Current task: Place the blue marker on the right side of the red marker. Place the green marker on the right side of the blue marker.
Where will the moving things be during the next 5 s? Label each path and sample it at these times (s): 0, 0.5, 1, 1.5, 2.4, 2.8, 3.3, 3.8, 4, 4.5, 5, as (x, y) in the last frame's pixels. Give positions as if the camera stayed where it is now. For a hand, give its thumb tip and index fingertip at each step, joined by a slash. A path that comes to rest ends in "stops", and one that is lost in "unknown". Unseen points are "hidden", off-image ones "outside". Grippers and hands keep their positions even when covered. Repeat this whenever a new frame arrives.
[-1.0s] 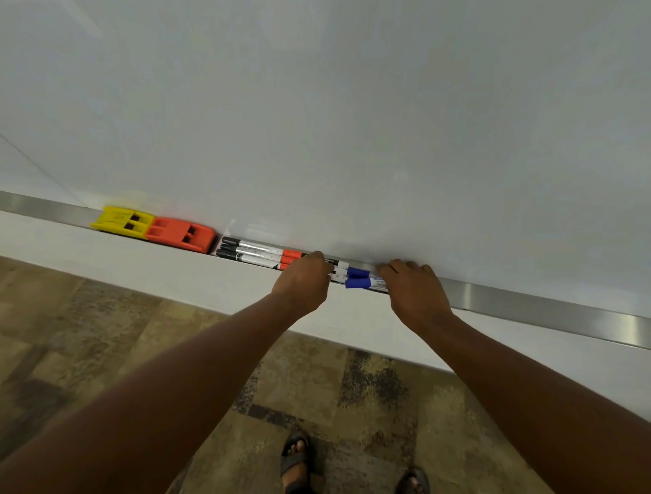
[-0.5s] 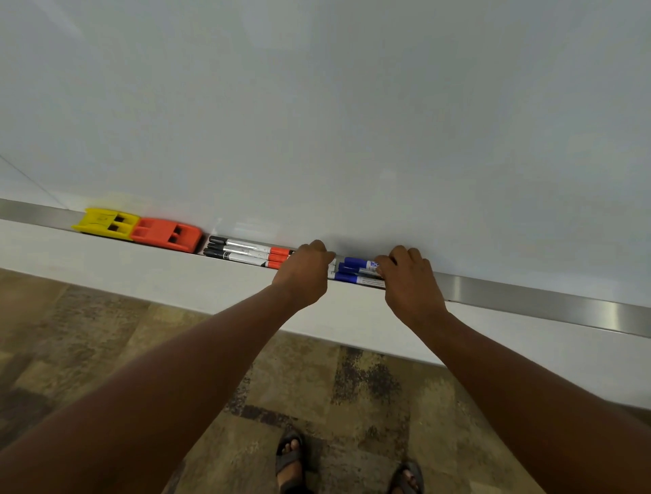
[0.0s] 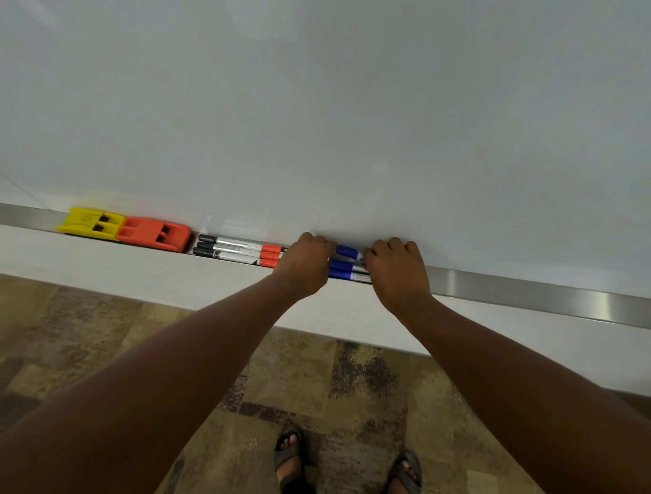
green-capped marker with black label: hidden hidden outside outside outside outside outside outside (590, 296) (480, 285) (460, 295)
green-capped white marker: hidden hidden hidden outside outside outside outside outside outside (526, 271) (495, 285)
left hand: (320, 261)/(333, 248) (324, 266)/(340, 252) (378, 249)/(380, 251) (598, 274)/(583, 279) outside outside outside outside (580, 299)/(588, 290) (462, 284)/(470, 275) (436, 295)/(446, 282)
right hand: (378, 275)/(373, 261) (372, 275)/(369, 265) (480, 279)/(468, 277) outside outside outside outside outside outside (563, 283)/(524, 251) (529, 296)/(495, 265)

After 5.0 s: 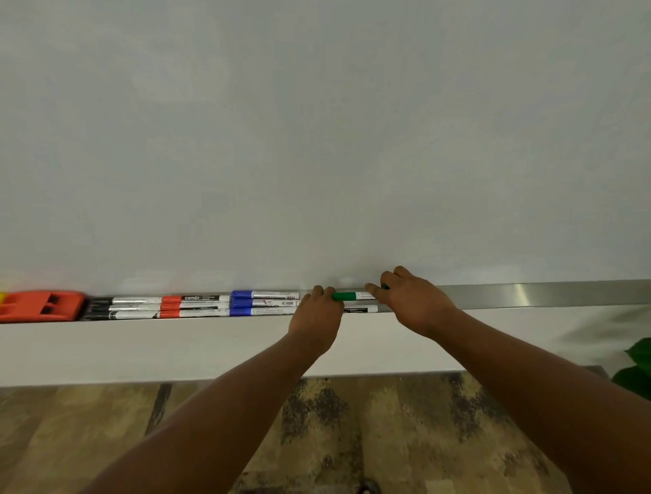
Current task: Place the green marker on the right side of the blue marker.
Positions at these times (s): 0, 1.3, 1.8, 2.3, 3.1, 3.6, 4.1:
green-capped marker with black label: (352, 310) (326, 310) (326, 310) (327, 309) (329, 308) (334, 309) (339, 310)
green-capped white marker: (362, 295) (326, 302) (362, 303) (348, 302) (329, 301) (333, 302) (339, 303)
green-capped white marker: hidden hidden (363, 288) (363, 279) (329, 292) (332, 294) (338, 294)
left hand: (327, 313)/(336, 300) (294, 309)/(309, 293) (356, 300)/(352, 287) (362, 304)/(362, 307) (288, 299)/(289, 292) (298, 299)/(305, 290) (321, 298)/(328, 288)
right hand: (397, 299)/(368, 278) (354, 303)/(342, 289) (367, 256)/(365, 264) (358, 286)/(358, 287) (345, 299)/(334, 289) (370, 299)/(358, 285) (379, 300)/(372, 303)

